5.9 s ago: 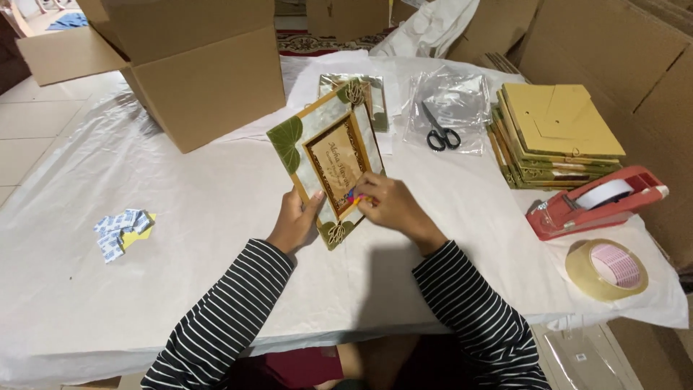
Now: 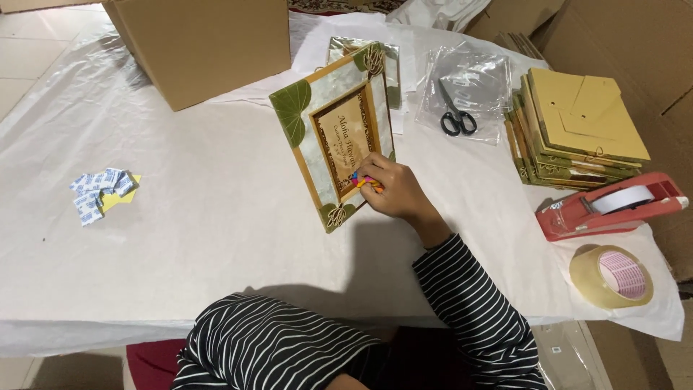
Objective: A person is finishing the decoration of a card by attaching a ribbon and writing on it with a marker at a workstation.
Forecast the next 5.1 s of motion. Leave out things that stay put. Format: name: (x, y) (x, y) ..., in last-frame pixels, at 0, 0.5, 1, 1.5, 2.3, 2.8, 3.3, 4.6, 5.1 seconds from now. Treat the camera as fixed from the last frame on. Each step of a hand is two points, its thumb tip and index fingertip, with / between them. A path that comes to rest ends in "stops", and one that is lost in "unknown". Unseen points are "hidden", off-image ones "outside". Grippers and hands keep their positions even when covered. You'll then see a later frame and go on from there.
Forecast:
small multicolored cloth: (364, 181) (364, 181) (361, 180) (360, 181) (365, 178) (354, 180) (356, 179) (347, 191) (350, 186)
right hand: (365, 185)/(358, 181) (365, 185)/(359, 181) (365, 181)/(357, 178) (363, 184)/(357, 182) (363, 178)/(360, 178) (359, 181)/(358, 183) (357, 177)/(356, 180) (350, 193)/(346, 191) (352, 186)/(345, 188)

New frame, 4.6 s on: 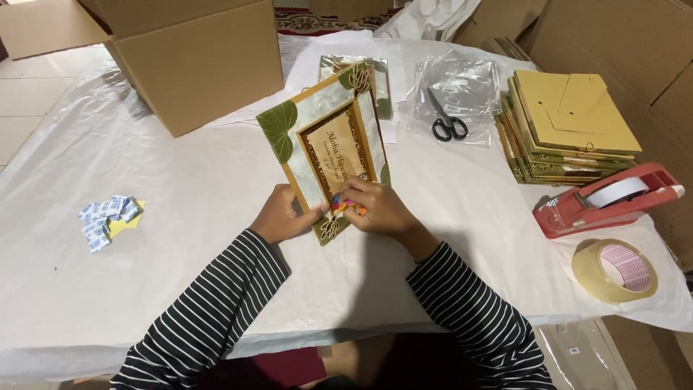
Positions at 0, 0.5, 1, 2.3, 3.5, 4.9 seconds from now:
small multicolored cloth: (345, 205) (348, 200) (354, 188) (364, 180) (364, 180) (355, 188)
left hand: (330, 205)/(324, 204) (329, 203)/(315, 206) (325, 204)/(309, 214) (330, 209)/(320, 211) (329, 209)/(312, 217) (330, 212)/(312, 219)
right hand: (348, 207)/(344, 205) (350, 199)/(343, 202) (358, 187)/(357, 189) (370, 181)/(368, 183) (365, 180)/(365, 178) (359, 186)/(358, 191)

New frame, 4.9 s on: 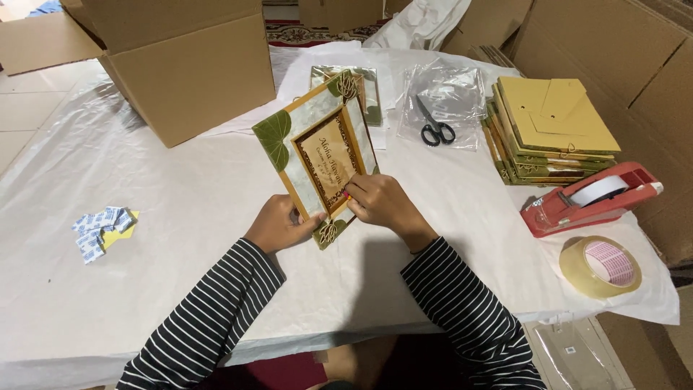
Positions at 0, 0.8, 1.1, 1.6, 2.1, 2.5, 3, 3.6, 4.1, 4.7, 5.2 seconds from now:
small multicolored cloth: (348, 194) (345, 200) (335, 214) (332, 218) (335, 215) (333, 215) (334, 216) (335, 218) (335, 215) (338, 211) (338, 210)
right hand: (351, 192)/(351, 196) (353, 197)/(351, 200) (340, 210)/(338, 212) (338, 212)/(335, 214) (341, 210)/(339, 212) (340, 212)/(337, 214) (342, 213)/(339, 215) (339, 213)/(337, 217) (342, 210)/(338, 213) (344, 206)/(341, 211) (341, 206)/(338, 207)

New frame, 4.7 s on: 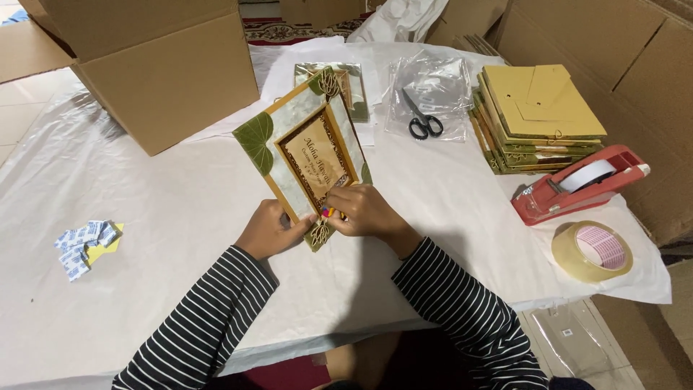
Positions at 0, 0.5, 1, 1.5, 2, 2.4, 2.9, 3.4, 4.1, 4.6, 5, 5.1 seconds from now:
small multicolored cloth: (329, 212) (329, 211) (329, 211) (329, 210) (332, 207) (331, 207) (331, 205) (334, 203) (334, 204) (335, 202) stops
right hand: (336, 207)/(333, 212) (333, 206)/(330, 208) (334, 207)/(329, 207) (335, 207)/(331, 209) (337, 204)/(331, 205) (336, 203)/(333, 205) (337, 204)/(332, 203) (339, 200)/(334, 201) (339, 201)/(337, 204) (340, 199)/(335, 201) stops

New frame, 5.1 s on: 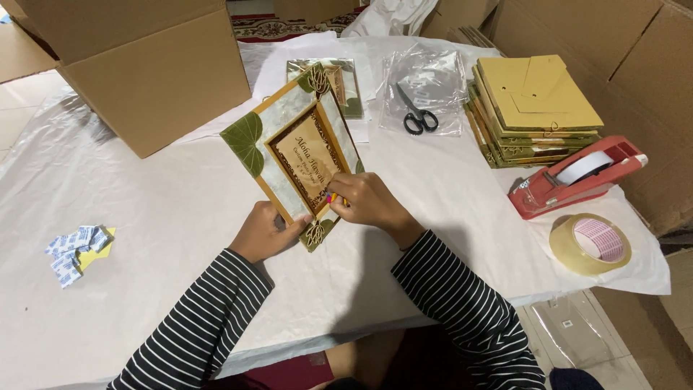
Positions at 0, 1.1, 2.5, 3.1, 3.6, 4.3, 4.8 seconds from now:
small multicolored cloth: (334, 198) (329, 203) (341, 192) (339, 190) (344, 188) (339, 192) (338, 191)
right hand: (338, 195)/(330, 194) (333, 199)/(329, 201) (344, 189)/(339, 191) (344, 187)/(337, 189) (347, 185)/(344, 188) (340, 189)/(339, 192) (342, 189)/(339, 190)

